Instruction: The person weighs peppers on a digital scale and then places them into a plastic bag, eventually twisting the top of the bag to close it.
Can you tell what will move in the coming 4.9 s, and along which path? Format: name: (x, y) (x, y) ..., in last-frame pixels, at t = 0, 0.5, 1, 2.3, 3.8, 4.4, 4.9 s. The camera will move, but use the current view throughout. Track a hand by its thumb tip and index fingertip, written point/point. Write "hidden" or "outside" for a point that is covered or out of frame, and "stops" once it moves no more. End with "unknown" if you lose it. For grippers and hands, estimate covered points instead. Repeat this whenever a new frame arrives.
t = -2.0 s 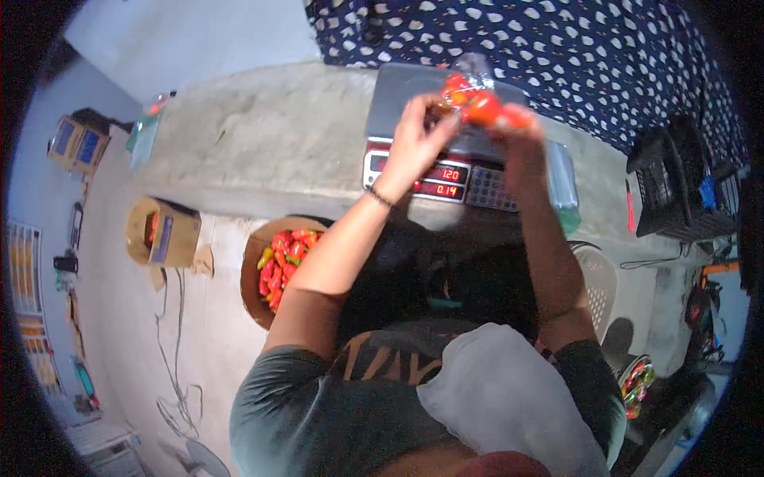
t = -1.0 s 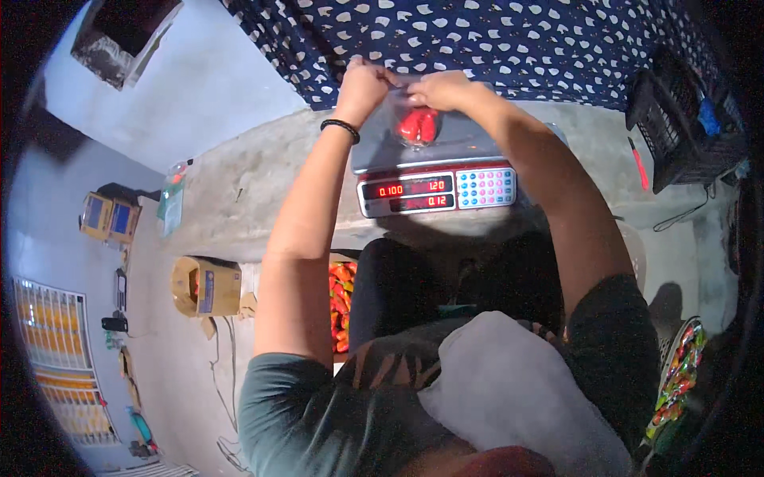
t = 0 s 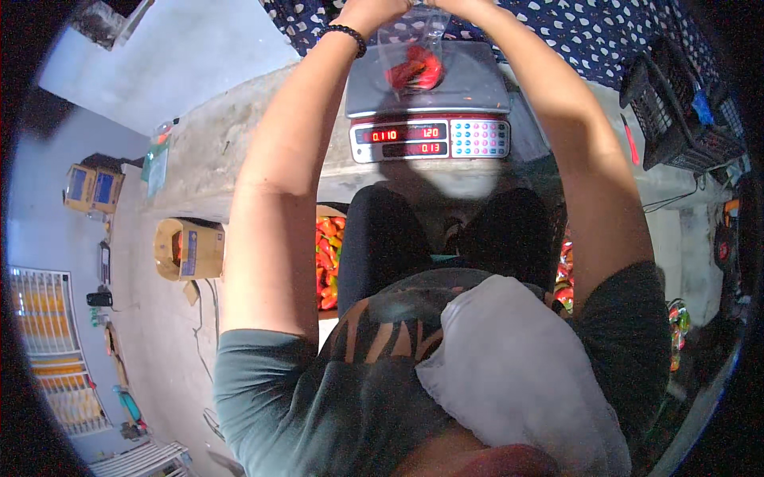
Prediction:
long orange-red pepper: hidden hidden hidden hidden hidden (325, 222) (377, 193)
left hand: (407, 4)/(406, 3) outside (299, 89)/(293, 72) (317, 262)/(317, 267) (343, 255)/(335, 265) (324, 226)/(328, 221) (380, 207)/(372, 177)
right hand: (430, 0)/outside outside (493, 23)/(490, 9) (550, 190)/(551, 185) (556, 193)/(555, 188) (516, 197)/(520, 177) (390, 181)/(390, 171)

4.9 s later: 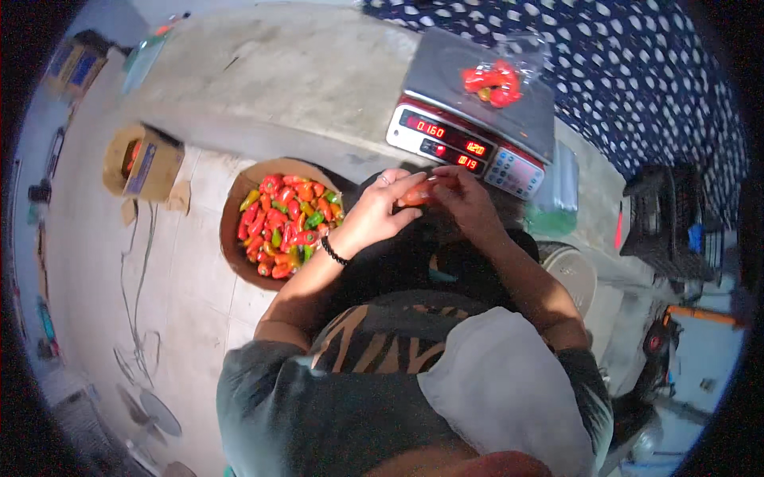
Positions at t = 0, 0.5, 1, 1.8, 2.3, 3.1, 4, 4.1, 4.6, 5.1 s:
clear plastic bag of peppers: (499, 76) (499, 76) (499, 76) (499, 76) (499, 84) (501, 82) (495, 87) (493, 87) (492, 92) (503, 100)
long orange-red pepper: (417, 193) (304, 236) hidden hidden hidden hidden hidden hidden hidden hidden
round red pepper: (271, 184) (271, 184) (278, 177) (493, 180) (590, 89) (524, 44) hidden hidden hidden (521, 91)
left hand: (416, 210)/(422, 176) (282, 214)/(278, 210) (289, 185)/(274, 178) (480, 171)/(489, 146) (545, 35)/(526, 44) (509, 46)/(521, 25) (524, 63)/(532, 52) (521, 65)/(530, 52) (513, 74)/(517, 52) (521, 77)/(522, 54)
right hand: (438, 188)/(437, 175) (389, 229)/(385, 194) (439, 234)/(432, 217) (498, 162)/(491, 144) (600, 67)/(593, 64) (514, 54)/(531, 32) (513, 92)/(509, 81) (514, 91)/(511, 80) (509, 92)/(509, 73) (516, 98)/(514, 85)

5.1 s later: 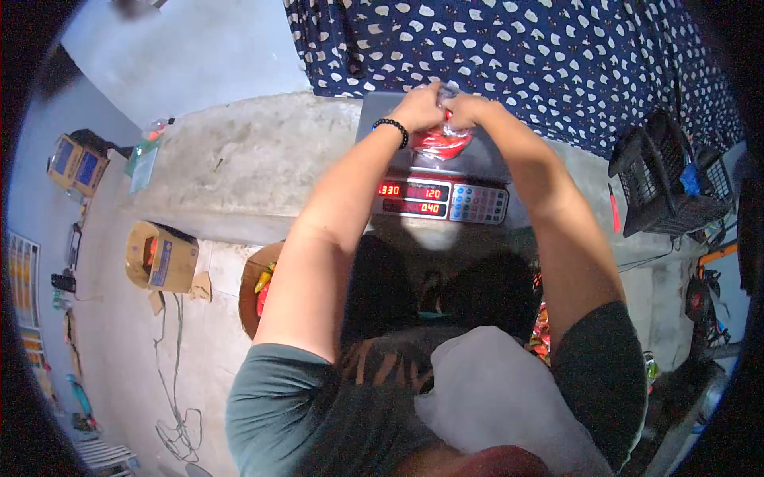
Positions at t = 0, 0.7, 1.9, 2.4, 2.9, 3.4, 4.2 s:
clear plastic bag of peppers: (442, 134) (450, 118) (431, 127) (426, 125) (439, 120) (434, 109) (424, 111)
round red pepper: (449, 119) (450, 100) (446, 134) (437, 142) (457, 125) (445, 112) (433, 105)
left hand: (440, 108)/(436, 85) (442, 91)/(438, 68) (448, 92)/(444, 60) (443, 71)/(435, 55) (439, 41)/(428, 17) (429, 58)/(431, 54) (388, 104)/(391, 81)
right hand: (448, 127)/(444, 115) (450, 104)/(437, 88) (443, 121)/(446, 108) (445, 101)/(443, 88) (475, 42)/(482, 19) (515, 57)/(526, 33) (496, 89)/(500, 67)

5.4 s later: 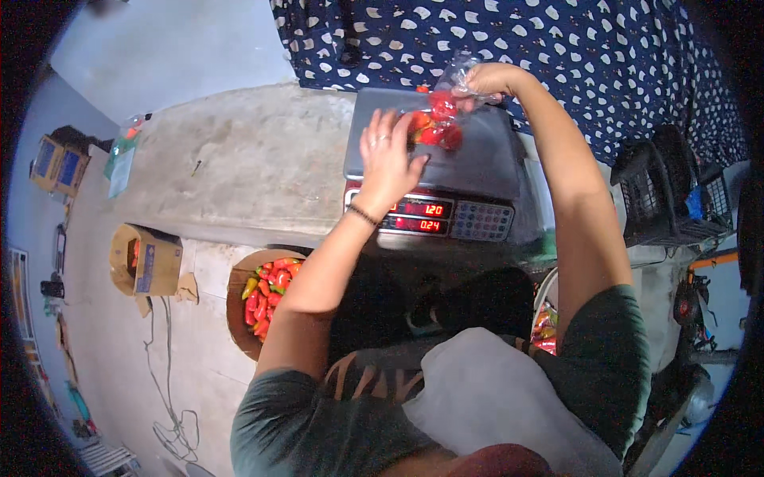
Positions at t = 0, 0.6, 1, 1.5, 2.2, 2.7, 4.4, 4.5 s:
clear plastic bag of peppers: (439, 117) (442, 121) (448, 126) (448, 121) (464, 129) (483, 151) (464, 135) (462, 136)
round red pepper: (443, 104) hidden hidden hidden (467, 130) hidden (472, 135) (472, 135)
left hand: (419, 159)/(403, 117) (426, 132)/(415, 111) (427, 139)/(419, 117) (418, 138)/(411, 116) (423, 139)/(420, 128) (480, 124)/(479, 108) (320, 200)/(275, 169) (321, 197)/(276, 166)
right hand: (457, 91)/(462, 99) (450, 121)/(448, 119) (448, 117)/(458, 125) (465, 106)/(470, 105) (503, 87)/(504, 90) (517, 111)/(523, 114) (508, 119)/(528, 98) (494, 111)/(517, 87)

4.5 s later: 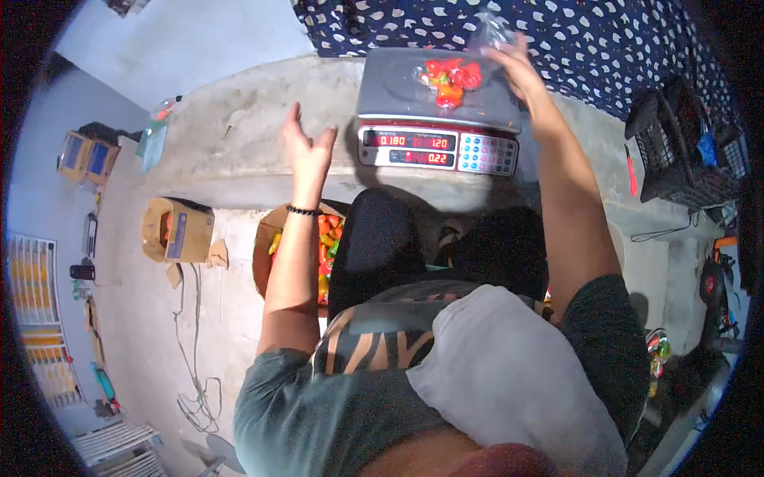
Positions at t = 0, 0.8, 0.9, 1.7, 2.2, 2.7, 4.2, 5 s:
clear plastic bag of peppers: (456, 74) (428, 216) (429, 237) (448, 269) (434, 352) (444, 338) (432, 228) (480, 231)
round red pepper: (467, 75) (434, 212) (440, 222) (459, 232) (437, 314) (449, 308) (428, 176) (468, 192)
left hand: (332, 128)/(292, 105) (384, 124)/(385, 97) (391, 119)/(383, 104) (524, 157)/(450, 128) (370, 330)/(415, 181) (449, 329)/(462, 279) (400, 153)/(431, 154) (445, 221)/(456, 232)
right hand: (482, 50)/(505, 32) (361, 90)/(346, 47) (435, 99)/(428, 62) (536, 137)/(490, 77) (413, 298)/(414, 266) (424, 284)/(426, 257) (437, 269)/(466, 245) (525, 249)/(498, 196)

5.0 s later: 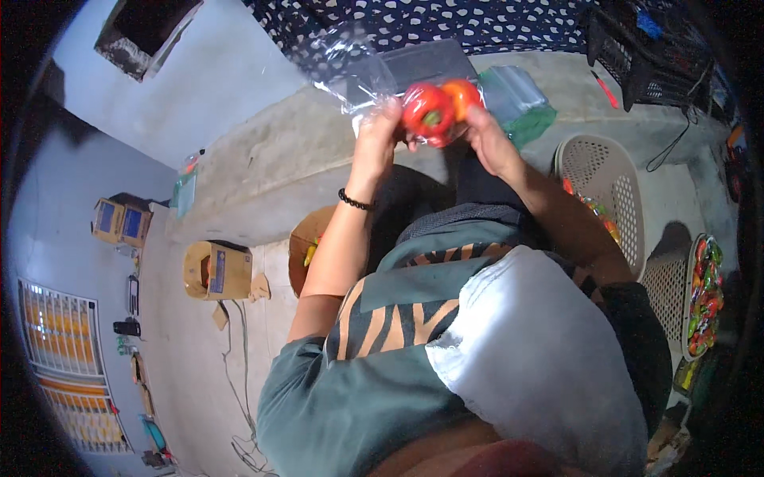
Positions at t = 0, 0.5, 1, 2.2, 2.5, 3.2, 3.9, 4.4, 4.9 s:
clear plastic bag of peppers: (427, 110) (457, 101) (454, 106) (418, 180) (424, 157) (439, 123) (422, 128) (430, 158) (418, 133)
round red pepper: (427, 110) hidden hidden hidden (437, 157) (435, 146) (433, 138) (417, 138) (407, 125)
left hand: (389, 99)/(409, 116) (444, 95)/(435, 100) (450, 92)/(442, 100) (444, 183)/(443, 180) (440, 120)/(436, 124) (405, 113)/(404, 120) (387, 106)/(402, 134) (386, 121)/(400, 143) (377, 116)/(388, 140)
right hand: (465, 106)/(440, 94) (454, 116)/(450, 118) (446, 124)/(442, 120) (397, 63)/(396, 66) (372, 18)/outside (462, 109)/(438, 129) (438, 164)/(448, 99) (453, 157)/(434, 126) (463, 163)/(445, 127)

